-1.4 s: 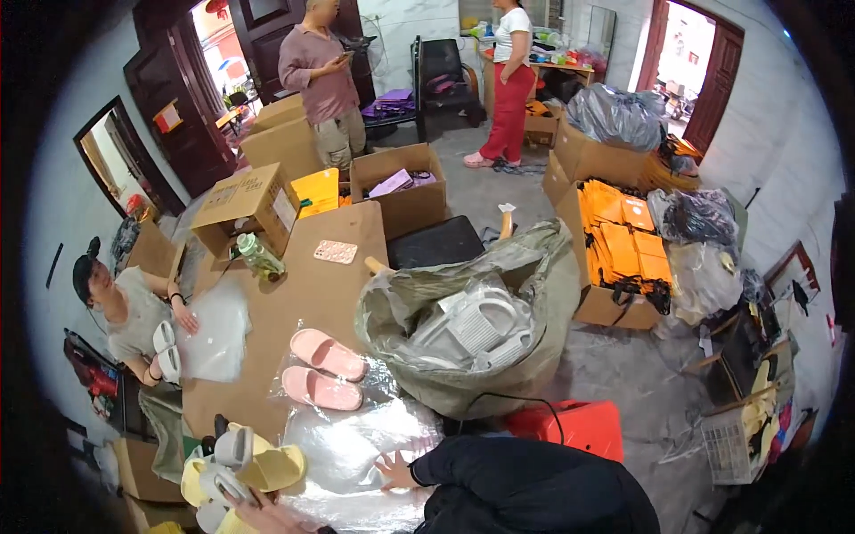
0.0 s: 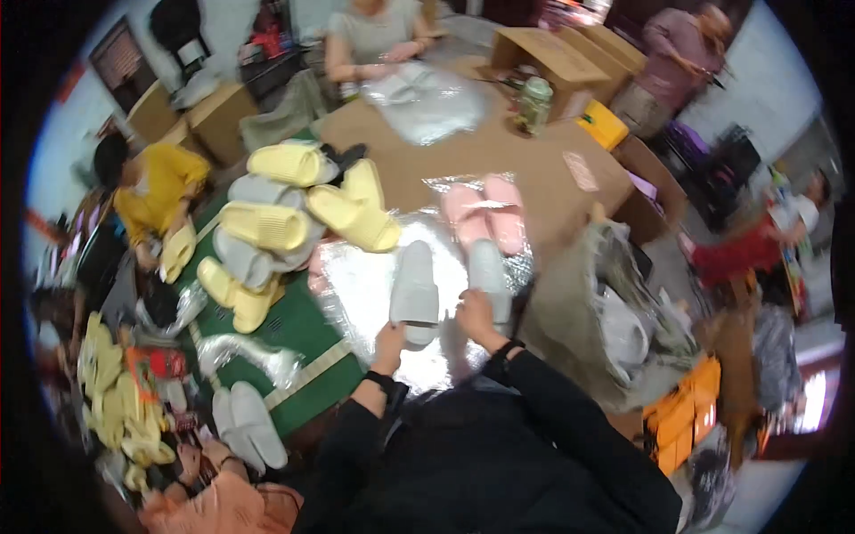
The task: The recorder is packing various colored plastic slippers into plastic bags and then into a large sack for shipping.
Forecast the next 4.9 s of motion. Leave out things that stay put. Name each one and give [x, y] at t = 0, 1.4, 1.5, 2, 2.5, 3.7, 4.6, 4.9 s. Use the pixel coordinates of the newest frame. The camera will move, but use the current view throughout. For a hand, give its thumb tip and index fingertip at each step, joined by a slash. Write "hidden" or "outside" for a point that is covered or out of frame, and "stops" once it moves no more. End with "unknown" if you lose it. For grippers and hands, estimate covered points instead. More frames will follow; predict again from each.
pair of gray slippers: [452, 287] [453, 296] [451, 294] [446, 294] [479, 343] [480, 334] [427, 319] [427, 285]
clear plastic bag: [394, 294] [394, 294] [394, 294] [394, 294] [411, 286] [394, 291] [410, 301] [412, 283]
left hand: [401, 323]/[402, 325] [435, 368]/[441, 347] [438, 366]/[443, 355] [431, 362]/[427, 349] [429, 346]/[428, 332] [416, 327]/[409, 307] [440, 338]/[445, 314] [450, 356]/[463, 334]
right hand: [459, 306]/[461, 298] [462, 300]/[461, 292] [459, 296]/[463, 287] [466, 276]/[460, 275] [449, 329]/[447, 334] [489, 330]/[489, 327] [425, 319]/[430, 309] [427, 313]/[433, 301]

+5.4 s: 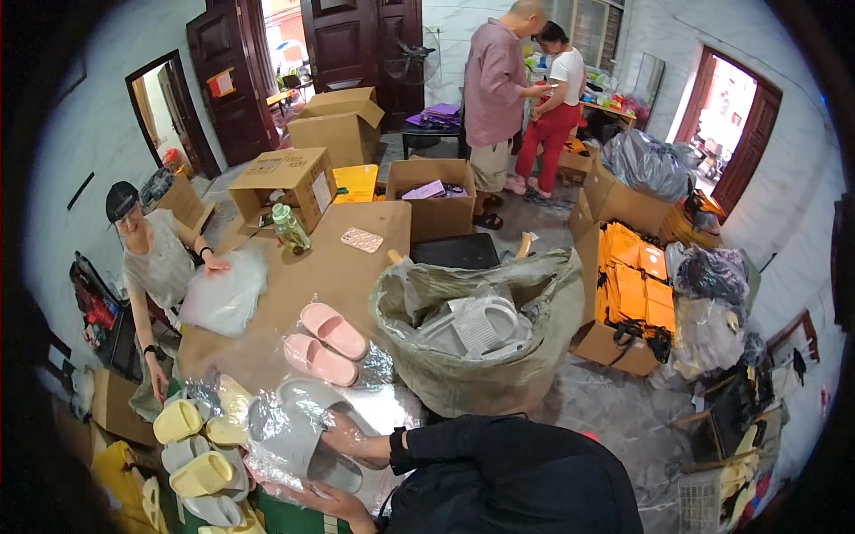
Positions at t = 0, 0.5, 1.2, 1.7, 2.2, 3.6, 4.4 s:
pair of gray slippers: [302, 431] [285, 418] [312, 448] [311, 441] [297, 446] [303, 317] [303, 317]
clear plastic bag: [287, 430] [272, 414] [312, 450] [311, 446] [297, 449] [304, 319] [304, 319]
left hand: [314, 485]/[292, 475] [328, 480]/[311, 472] [343, 478]/[347, 471] [320, 483]/[326, 475] [337, 477]/[341, 461] [387, 485]/[375, 475] [388, 485]/[374, 475]
right hand: [320, 441]/[319, 429] [294, 428]/[297, 414] [290, 436]/[283, 418] [354, 486]/[315, 457] [320, 431]/[289, 430] [386, 481]/[384, 475] [386, 475]/[387, 468]

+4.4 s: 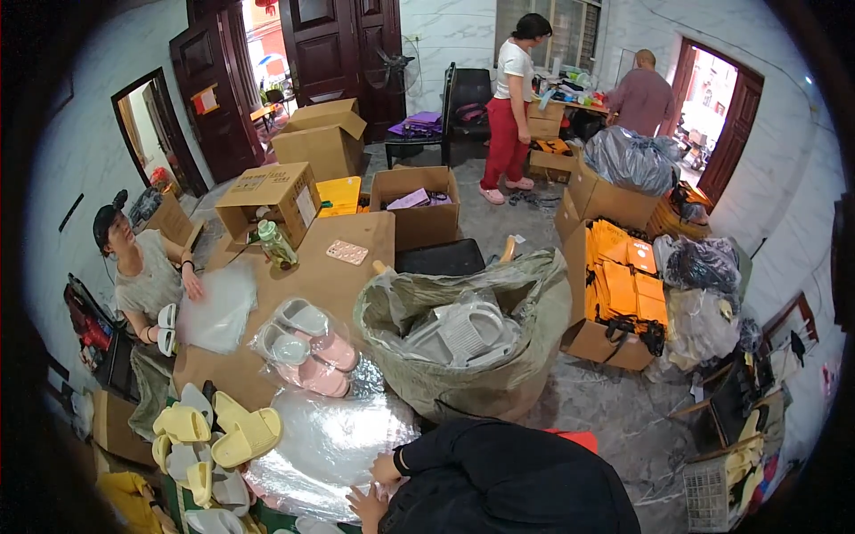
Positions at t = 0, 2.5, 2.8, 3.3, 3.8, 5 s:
pair of gray slippers: [310, 527] hidden hidden hidden outside outside
right hand: [385, 483]/[385, 477] [392, 482]/[391, 479] [394, 481]/[389, 480] [390, 480]/[389, 478] [403, 475]/[393, 471] [392, 478]/[376, 474]

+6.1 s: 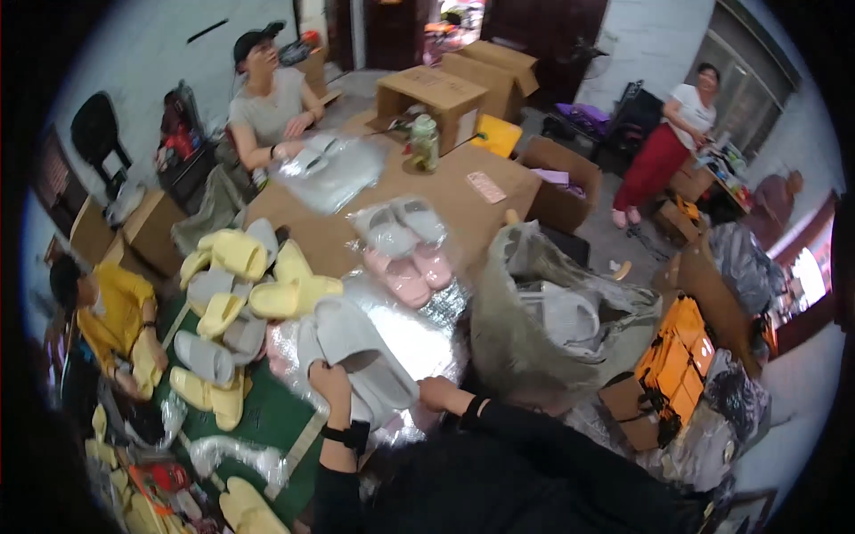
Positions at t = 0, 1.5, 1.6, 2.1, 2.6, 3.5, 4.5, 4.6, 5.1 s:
pair of gray slippers: [354, 360] [377, 353] [378, 355] [387, 346] [393, 378] [424, 401] [422, 374] [418, 375] [381, 352]
clear plastic bag: [401, 347] [401, 347] [401, 347] [401, 347] [349, 347] [355, 347] [356, 363] [358, 366] [348, 360]
left hand: [330, 369]/[327, 368] [390, 425]/[370, 413] [390, 425]/[370, 411] [414, 417]/[398, 399] [389, 410]/[383, 401] [355, 371]/[353, 364] [385, 388]/[372, 369] [384, 387]/[371, 369] [407, 381]/[396, 364]
right hand: [423, 401]/[414, 396] [372, 371]/[375, 353] [373, 368]/[376, 353] [408, 349]/[408, 339] [408, 384]/[394, 360] [442, 383]/[433, 391] [434, 367]/[435, 362] [434, 368]/[434, 362] [408, 353]/[398, 340]

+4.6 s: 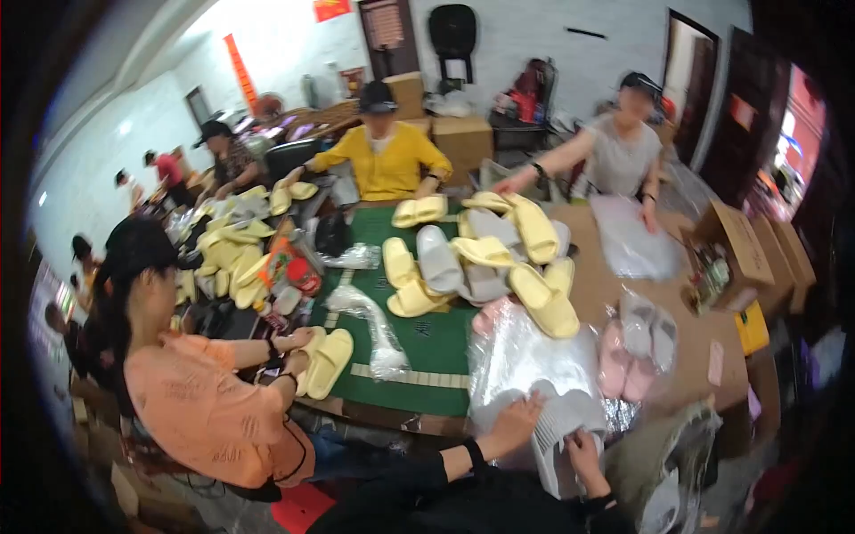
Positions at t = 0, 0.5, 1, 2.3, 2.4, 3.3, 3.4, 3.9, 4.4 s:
pair of gray slippers: [550, 433] [549, 395] [533, 363] [529, 387] [533, 383] [685, 503] [680, 493] [643, 475] [639, 480]
clear plastic bag: [532, 383] [521, 377] [526, 356] [539, 393] [544, 389] [685, 505] [679, 495] [644, 477] [639, 484]
large green woven sack: [661, 470] [661, 470] [661, 470] [661, 470] [661, 470] [647, 501] [651, 500] [653, 493] [641, 496]
left hand: [530, 414]/[540, 395] [552, 427]/[561, 410] [505, 397]/[496, 371] [506, 416]/[520, 409] [507, 414]/[523, 403] [632, 453]/[638, 446] [631, 454]/[637, 447] [630, 445]/[631, 436] [610, 449]/[616, 434]
right hand: [564, 440]/[568, 437] [564, 413]/[568, 398] [531, 374]/[536, 360] [539, 406]/[546, 377] [550, 405]/[560, 379] [691, 521]/[690, 524] [693, 510]/[692, 511] [656, 495]/[644, 513] [655, 523]/[643, 524]

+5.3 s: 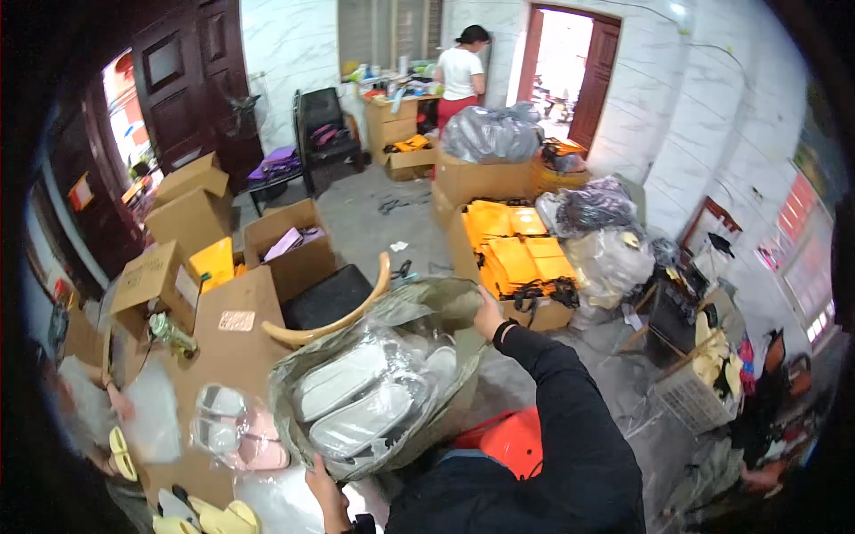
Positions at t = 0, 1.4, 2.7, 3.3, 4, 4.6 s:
pair of gray slippers: [218, 419] [218, 419] [218, 419] [232, 403] [291, 295] [389, 395]
pair of gray slippers: [355, 398] [365, 408] [401, 363] [401, 363] [401, 363] hidden
clear plastic bag: [219, 419] [219, 419] [219, 419] [235, 404] [284, 298] [388, 394]
clear plastic bag: [363, 395] [369, 404] [401, 363] [401, 363] [401, 363] hidden
bagged pair of pink slippers: [254, 439] [254, 439] [272, 432] [264, 446] [302, 396] [329, 407]
large green woven sack: [377, 378] [373, 392] [371, 385] [374, 399] [397, 383] [385, 391]
left hand: [315, 455]/[320, 452] [319, 464]/[333, 461] [365, 484]/[378, 497] [367, 503]/[378, 515] [320, 475]/[320, 468] [310, 463]/[300, 458]
right hand: [483, 322]/[487, 320] [396, 435]/[362, 411] [262, 385]/[274, 379] [279, 434]/[279, 430] [326, 340]/[331, 344] [355, 438]/[355, 444]

